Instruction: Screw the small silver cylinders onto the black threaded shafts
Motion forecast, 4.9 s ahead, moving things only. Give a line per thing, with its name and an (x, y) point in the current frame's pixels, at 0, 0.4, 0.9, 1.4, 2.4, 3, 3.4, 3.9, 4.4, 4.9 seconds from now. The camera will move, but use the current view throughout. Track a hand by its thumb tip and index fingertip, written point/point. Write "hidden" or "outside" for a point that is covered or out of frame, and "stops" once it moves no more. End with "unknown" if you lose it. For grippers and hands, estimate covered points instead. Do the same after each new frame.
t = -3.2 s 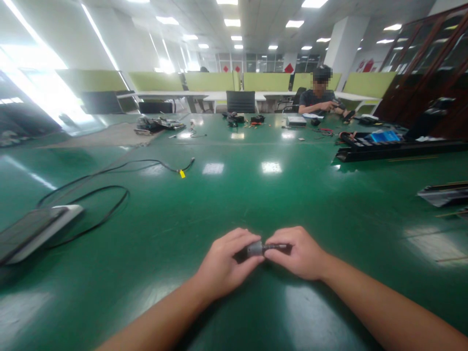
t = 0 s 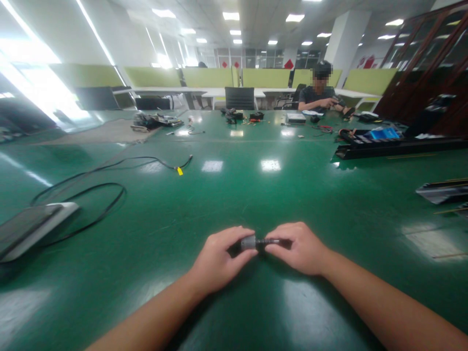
black threaded shaft with silver cylinder: (252, 243) (252, 242) (251, 242) (250, 241) (249, 240) (248, 239) (248, 237) stops
right hand: (267, 249)/(265, 248) (268, 249)/(265, 248) (268, 247)/(266, 247) (268, 246)/(267, 245) (271, 245)/(268, 244) (272, 244)/(269, 243) (273, 242)/(270, 240) stops

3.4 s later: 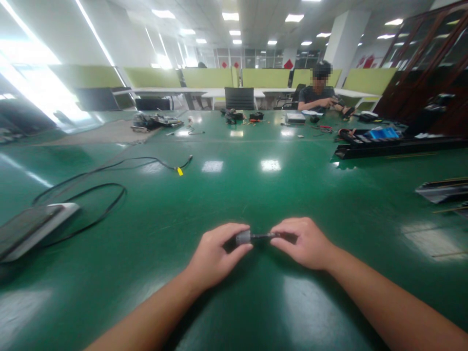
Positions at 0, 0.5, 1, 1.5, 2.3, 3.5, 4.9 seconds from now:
black threaded shaft with silver cylinder: (247, 237) (246, 237) (246, 236) (245, 235) (229, 219) (53, 300) (53, 300)
left hand: (249, 246)/(250, 230) (247, 246)/(249, 230) (247, 245)/(249, 230) (247, 245)/(248, 229) (235, 224)/(231, 213) (194, 268)/(204, 249) unknown
right hand: (273, 241)/(270, 240) (273, 240)/(270, 238) (274, 240)/(270, 238) (274, 239)/(271, 239) (279, 222)/(281, 235) (265, 250)/(260, 243) (266, 245)/(257, 247)

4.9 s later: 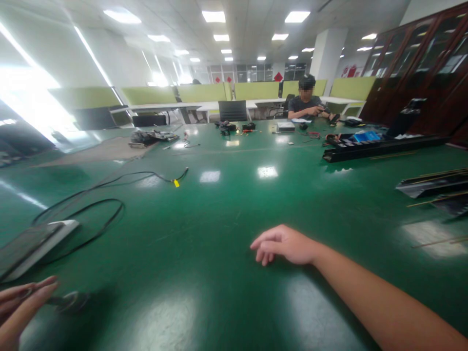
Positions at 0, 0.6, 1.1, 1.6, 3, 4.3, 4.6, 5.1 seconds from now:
black threaded shaft with silver cylinder: (68, 301) (147, 259) (180, 241) (249, 237) (251, 242) (253, 241) stops
right hand: (257, 247)/(251, 250) (258, 252)/(251, 251) (264, 233)/(261, 228) (273, 245)/(261, 227) (268, 250)/(258, 236) (266, 246)/(259, 243) (265, 245)/(259, 242) (266, 244)/(259, 239)

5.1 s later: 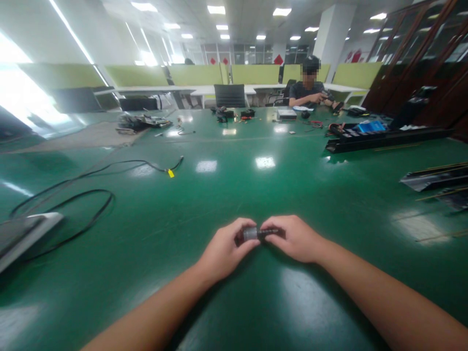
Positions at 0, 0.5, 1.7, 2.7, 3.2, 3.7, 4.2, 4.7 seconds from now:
black threaded shaft with silver cylinder: (254, 233) (254, 235) (253, 232) (250, 230) (249, 229) (248, 228) stops
left hand: (256, 242)/(256, 230) (257, 243)/(257, 231) (256, 239)/(255, 229) (254, 236)/(254, 226) (252, 234)/(253, 225) (251, 233)/(252, 225) stops
right hand: (268, 238)/(261, 234) (267, 240)/(262, 235) (267, 236)/(264, 232) (269, 234)/(265, 231) (269, 233)/(266, 230) stops

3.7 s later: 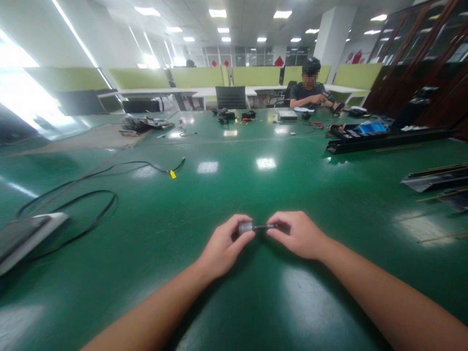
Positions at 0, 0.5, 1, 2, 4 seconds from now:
black threaded shaft with silver cylinder: (249, 228) (249, 227) (248, 226) (248, 226) (27, 322)
left hand: (252, 233)/(253, 225) (252, 232)/(252, 223) (251, 231)/(251, 223) (251, 231)/(250, 223) (203, 284)/(209, 271)
right hand: (270, 233)/(267, 230) (270, 231)/(268, 229) (272, 230)/(269, 228) (273, 229)/(270, 227) (262, 263)/(252, 254)

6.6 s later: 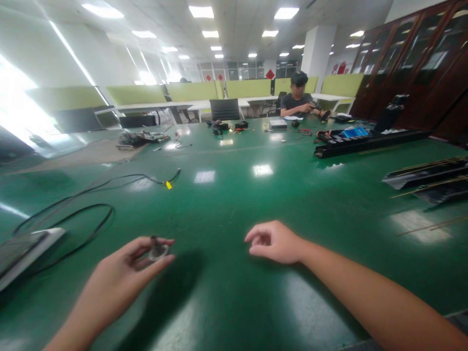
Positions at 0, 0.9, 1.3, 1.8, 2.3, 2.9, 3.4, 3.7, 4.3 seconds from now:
black threaded shaft with silver cylinder: (157, 252) (243, 244) (242, 242) (242, 245) (243, 242) (241, 241) stops
left hand: (185, 253)/(181, 241) (249, 255)/(249, 236) (248, 253)/(245, 236) (249, 253)/(249, 240) (248, 250)/(247, 238) (246, 249)/(245, 236) stops
right hand: (250, 255)/(246, 245) (255, 250)/(248, 242) (256, 251)/(249, 243) (256, 249)/(250, 247) (255, 246)/(250, 244) stops

